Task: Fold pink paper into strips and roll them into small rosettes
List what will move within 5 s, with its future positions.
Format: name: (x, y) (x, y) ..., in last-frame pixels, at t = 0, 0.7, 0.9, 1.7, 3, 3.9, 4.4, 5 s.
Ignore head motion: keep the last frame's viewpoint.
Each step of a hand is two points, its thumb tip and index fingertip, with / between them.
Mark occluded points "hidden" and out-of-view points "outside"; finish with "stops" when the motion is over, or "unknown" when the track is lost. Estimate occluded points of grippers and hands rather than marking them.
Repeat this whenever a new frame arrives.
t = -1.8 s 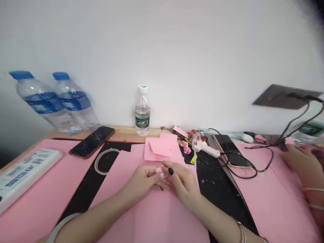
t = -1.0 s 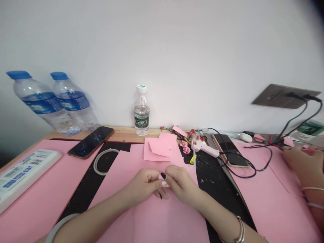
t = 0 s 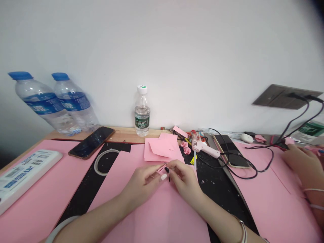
left hand: (166, 174)/(170, 170) (162, 173)/(164, 172) (161, 171)/(160, 173) (159, 167)/(155, 166) (159, 169)/(162, 172) (159, 171)/(161, 175) (160, 172)/(161, 176) (160, 175)/(163, 179)
right hand: (168, 169)/(165, 172) (167, 171)/(163, 174) (165, 171)/(161, 174) (167, 169)/(165, 169) (166, 168)/(166, 168) (169, 174)/(168, 178) (169, 173)/(164, 176) (169, 175)/(170, 181)

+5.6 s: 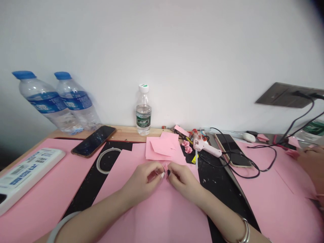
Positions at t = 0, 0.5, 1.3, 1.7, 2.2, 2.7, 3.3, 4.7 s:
left hand: (161, 173)/(164, 178) (160, 174)/(162, 179) (160, 175)/(161, 181) (159, 175)/(161, 180) (160, 172)/(161, 179) (160, 168)/(163, 176) stops
right hand: (171, 175)/(173, 180) (170, 177)/(172, 182) (169, 179)/(171, 183) (169, 179)/(171, 184) (171, 177)/(172, 182) (172, 175)/(172, 180) (170, 173)/(168, 180) (168, 175)/(162, 174)

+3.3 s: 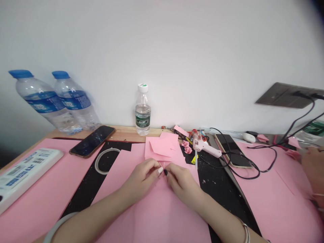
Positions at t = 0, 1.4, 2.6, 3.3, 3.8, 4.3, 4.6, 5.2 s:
small folded pink paper piece: (163, 167) (162, 175) (168, 171) (172, 165) (161, 162) (165, 166) stops
left hand: (160, 168)/(160, 175) (161, 166)/(158, 179) (162, 170)/(158, 181) (165, 175)/(173, 169) (161, 162)/(160, 162) (164, 168)/(163, 167) (164, 169)/(162, 170) (159, 172)/(164, 176)
right hand: (169, 173)/(168, 180) (168, 175)/(162, 175) (175, 162)/(178, 171) (179, 159)/(179, 168) (174, 164)/(177, 173) (170, 172)/(169, 176) (171, 173)/(173, 178) (170, 179)/(173, 180)

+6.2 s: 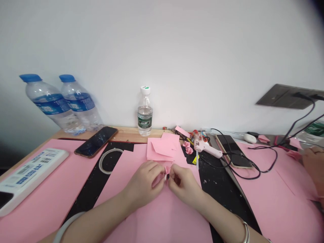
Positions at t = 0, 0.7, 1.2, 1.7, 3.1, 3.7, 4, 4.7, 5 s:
left hand: (160, 177)/(164, 178) (158, 175)/(162, 179) (165, 174)/(163, 184) (164, 174)/(161, 182) (170, 175)/(162, 181) (169, 171)/(162, 182) (166, 170)/(161, 184) stops
right hand: (172, 181)/(174, 182) (171, 178)/(173, 181) (169, 179)/(169, 180) (167, 177)/(170, 182) (165, 178)/(168, 184) (166, 179)/(169, 184) (166, 176)/(171, 186) (163, 176)/(162, 187) (163, 176)/(163, 185)

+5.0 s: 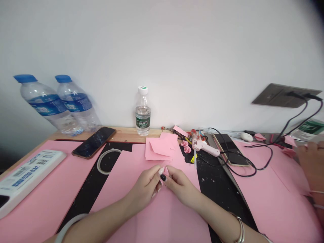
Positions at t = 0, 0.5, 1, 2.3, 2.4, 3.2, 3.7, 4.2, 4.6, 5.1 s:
right hand: (162, 175)/(161, 184) (163, 172)/(163, 184) (164, 172)/(164, 183) (166, 169)/(168, 181) (166, 169)/(168, 179) (167, 169)/(162, 169) (168, 169)/(169, 179) (171, 164)/(176, 174) (171, 164)/(175, 175) (170, 168)/(171, 176)

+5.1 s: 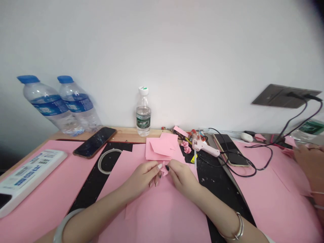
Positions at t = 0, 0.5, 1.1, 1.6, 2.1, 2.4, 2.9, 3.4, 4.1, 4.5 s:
left hand: (162, 164)/(161, 177) (165, 169)/(159, 176) (164, 167)/(160, 179) (167, 168)/(161, 180) (157, 167)/(158, 179) (156, 168)/(164, 168) (161, 165)/(164, 169) (161, 167)/(163, 161) (161, 169)/(163, 172) (161, 170)/(163, 173)
right hand: (170, 168)/(171, 176) (169, 172)/(170, 179) (169, 172)/(166, 178) (168, 166)/(169, 176) (169, 164)/(170, 176) (166, 165)/(169, 172) (166, 164)/(170, 170) (165, 169)/(168, 169) (168, 170)/(167, 174) (167, 170)/(170, 176)

